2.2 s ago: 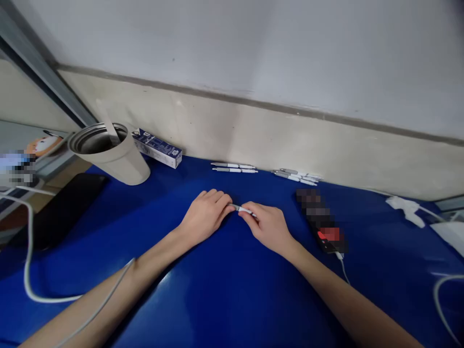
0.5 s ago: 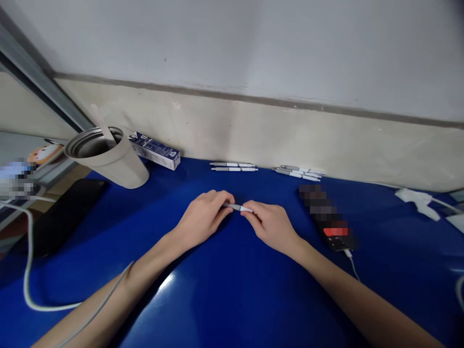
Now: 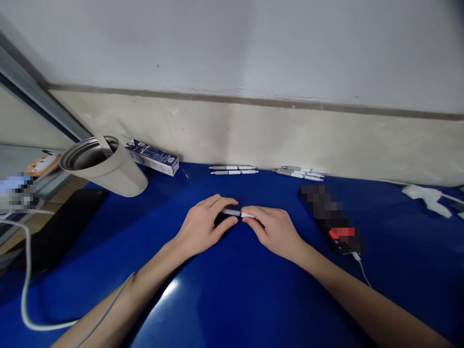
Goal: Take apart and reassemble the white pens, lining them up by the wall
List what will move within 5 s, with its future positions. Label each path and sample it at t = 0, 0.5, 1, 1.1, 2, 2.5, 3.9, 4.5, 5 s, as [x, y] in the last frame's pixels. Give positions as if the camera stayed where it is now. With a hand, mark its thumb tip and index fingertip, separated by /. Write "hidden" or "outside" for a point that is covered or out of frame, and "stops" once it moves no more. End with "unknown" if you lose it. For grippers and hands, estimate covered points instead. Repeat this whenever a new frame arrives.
white pen with grey grip: [242, 214] [241, 215] [243, 214] [244, 214] [246, 210] [252, 204] [248, 208] [243, 210] [245, 215]
left hand: [235, 214]/[235, 210] [230, 208]/[224, 220] [226, 205]/[222, 222] [228, 206]/[224, 217] [230, 210]/[231, 210] [220, 202]/[223, 204] [221, 205]/[227, 202] [227, 209]/[233, 205] [235, 216]/[237, 214]
right hand: [245, 216]/[240, 215] [247, 217]/[240, 216] [249, 216]/[244, 217] [250, 216]/[245, 217] [252, 213]/[247, 214] [256, 207]/[250, 207] [254, 211]/[247, 209] [250, 215]/[242, 209] [251, 217]/[239, 209]

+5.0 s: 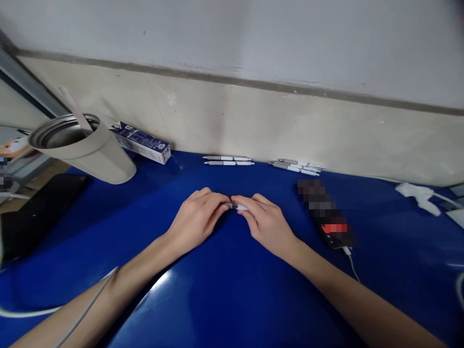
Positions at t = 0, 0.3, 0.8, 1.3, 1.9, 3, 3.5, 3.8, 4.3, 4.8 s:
white pen with grey grip: [238, 207] [238, 210] [237, 208] [238, 206] [237, 208] [257, 190] [235, 201] [232, 184] [231, 167] [231, 167]
white pen with grey grip: [299, 169] [299, 169] [299, 169] [299, 169] [299, 169] [299, 169] [299, 169] [299, 169] [295, 166] [244, 186]
left hand: [227, 207]/[230, 205] [229, 209]/[226, 214] [231, 209]/[232, 203] [225, 203]/[227, 206] [226, 203]/[226, 207] [233, 210]/[226, 200] [225, 200]/[225, 208] [214, 194]/[218, 185] [219, 201]/[222, 200] [224, 202]/[221, 181]
right hand: [244, 209]/[232, 201] [241, 212]/[233, 209] [242, 211]/[234, 208] [242, 210]/[235, 206] [241, 211]/[234, 209] [254, 197]/[249, 207] [237, 207]/[236, 215] [233, 188]/[228, 188] [290, 168]/[289, 170] [248, 190]/[241, 187]

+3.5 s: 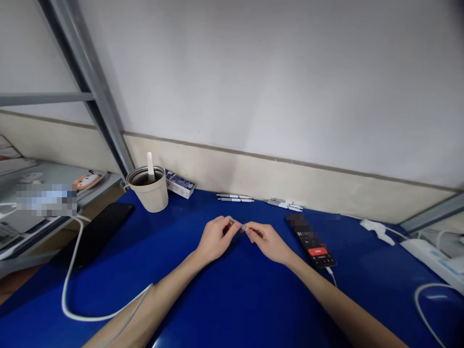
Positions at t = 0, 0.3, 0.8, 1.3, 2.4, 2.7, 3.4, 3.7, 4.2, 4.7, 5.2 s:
white pen with grey grip: [243, 227] [239, 216] [238, 203] stops
white pen with grey grip: [287, 207] [287, 207] [283, 204] [249, 216] [244, 234] [244, 233] [244, 235] [247, 232] [247, 234] [253, 227] [259, 226]
left hand: [239, 223]/[238, 231] [229, 220]/[232, 215] [232, 227]/[233, 226] [236, 226]/[234, 211] [242, 233]/[242, 229] [242, 233]/[242, 228] [240, 230]/[233, 240] [243, 235]/[242, 229] [242, 233]/[243, 231] [228, 217]/[233, 214] [227, 221]/[233, 223]
right hand: [247, 229]/[245, 237] [242, 217]/[237, 218] [280, 204]/[279, 207] [252, 218]/[247, 217] [249, 236]/[247, 240] [250, 236]/[241, 230] [250, 237]/[242, 233] [252, 235]/[245, 232] [251, 236]/[246, 233] [256, 230]/[251, 232] [258, 227]/[256, 230]

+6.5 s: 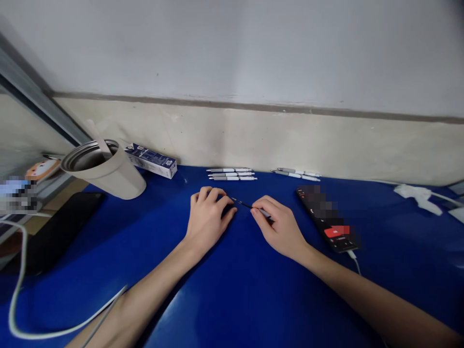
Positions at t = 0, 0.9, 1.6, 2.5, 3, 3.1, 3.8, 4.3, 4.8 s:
white pen with grey grip: [257, 210] [254, 213] [253, 218] [252, 212] [251, 213] [250, 213] [246, 221] stops
left hand: [234, 208]/[232, 204] [225, 208]/[229, 210] [239, 219]/[235, 212] [225, 208]/[229, 208] [225, 208]/[229, 208] [225, 210]/[231, 208] [237, 220]/[239, 220] [240, 223]/[244, 222] [240, 222]/[242, 217]
right hand: [255, 210]/[251, 214] [253, 216]/[247, 214] [252, 218]/[245, 216] [254, 216]/[247, 213] [254, 215]/[247, 212] [253, 216]/[246, 213] [249, 223]/[240, 219] [249, 223]/[243, 216] [250, 223]/[245, 223]

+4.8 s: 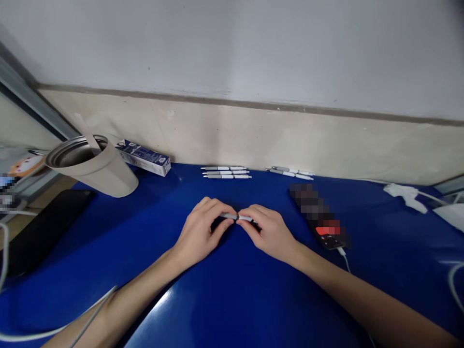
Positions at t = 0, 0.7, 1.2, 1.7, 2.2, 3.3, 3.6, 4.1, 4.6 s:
white pen with grey grip: [239, 217] [239, 216] [240, 217] [240, 218] [267, 214] [241, 219] [241, 212] [235, 178] [235, 178]
white pen with grey grip: [292, 174] [292, 174] [292, 174] [292, 174] [292, 174] [292, 174] [292, 174] [286, 176] [280, 179]
left hand: [233, 219]/[236, 215] [231, 218]/[231, 216] [228, 213]/[227, 215] [228, 214]/[227, 219] [234, 219]/[231, 209] [230, 216]/[228, 222] [224, 210]/[224, 210] [215, 208]/[218, 193] [215, 208]/[216, 196]
right hand: [243, 221]/[238, 221] [243, 220]/[238, 220] [243, 220]/[238, 221] [243, 221]/[238, 222] [251, 211]/[271, 227] [239, 224]/[249, 229] [238, 217]/[241, 223] [259, 171]/[255, 170] [278, 171]/[275, 170]

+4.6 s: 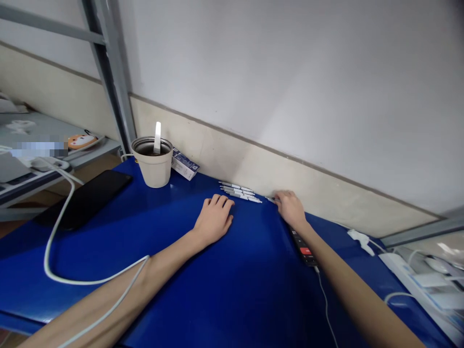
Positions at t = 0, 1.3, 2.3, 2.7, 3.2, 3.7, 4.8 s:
white pen with grey grip: [281, 204] [257, 219] [255, 221] [257, 220] [271, 214] [270, 214] [256, 225]
left hand: [232, 214]/[234, 205] [239, 220]/[233, 222] [241, 221]/[238, 221] [244, 221]/[241, 210] [241, 221]/[239, 212] [240, 220]/[239, 212] [244, 228]/[240, 231]
right hand: [278, 199]/[275, 198] [257, 224]/[266, 207] [255, 227]/[248, 223] [255, 226]/[255, 232] [263, 221]/[257, 224] [263, 221]/[255, 222] [253, 232]/[252, 237]

